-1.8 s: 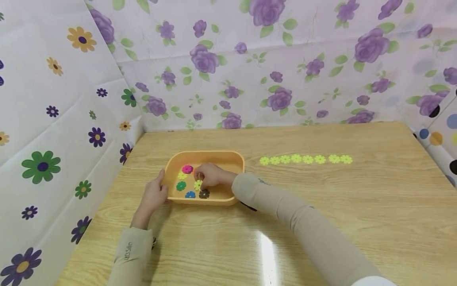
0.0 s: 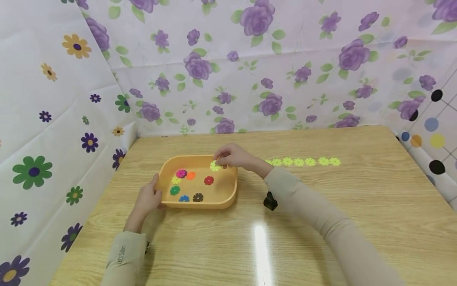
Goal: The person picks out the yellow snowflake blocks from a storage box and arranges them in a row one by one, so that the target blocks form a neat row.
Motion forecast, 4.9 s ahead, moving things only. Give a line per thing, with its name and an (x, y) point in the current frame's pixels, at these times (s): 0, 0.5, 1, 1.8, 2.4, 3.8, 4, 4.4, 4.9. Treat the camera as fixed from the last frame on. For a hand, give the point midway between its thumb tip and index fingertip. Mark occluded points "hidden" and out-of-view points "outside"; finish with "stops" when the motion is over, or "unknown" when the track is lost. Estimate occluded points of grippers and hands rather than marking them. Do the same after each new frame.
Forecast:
yellow snowflake block: (216, 166) (234, 162) (252, 159) (286, 157) (313, 158) (348, 161) stops
right hand: (213, 162) (231, 158) (249, 155) (282, 153) (309, 153) (344, 157) (344, 152) (331, 141) (300, 142)

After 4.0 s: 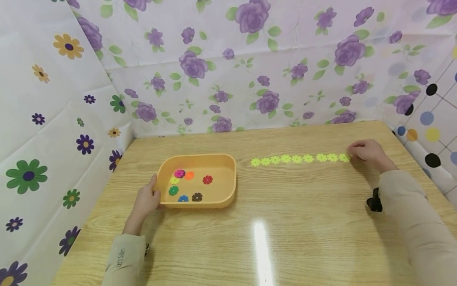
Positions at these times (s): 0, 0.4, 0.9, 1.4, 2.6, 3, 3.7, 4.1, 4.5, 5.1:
right hand: (341, 149) (328, 138) (298, 139) (267, 144) (210, 152) (199, 159) (187, 174) (182, 183) (181, 184) (186, 185)

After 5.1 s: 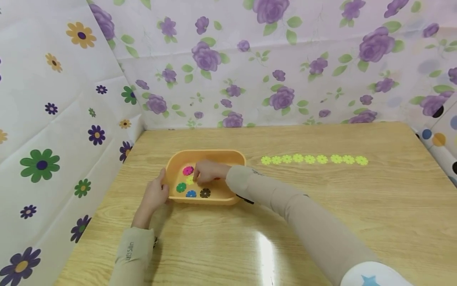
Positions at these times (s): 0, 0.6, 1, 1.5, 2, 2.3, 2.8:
yellow snowflake block: (190, 180) (198, 184) (199, 181) (204, 179) (220, 167) (239, 164) hidden
right hand: (195, 181) (197, 183) (199, 180) (202, 175) (219, 164) (237, 160) unknown

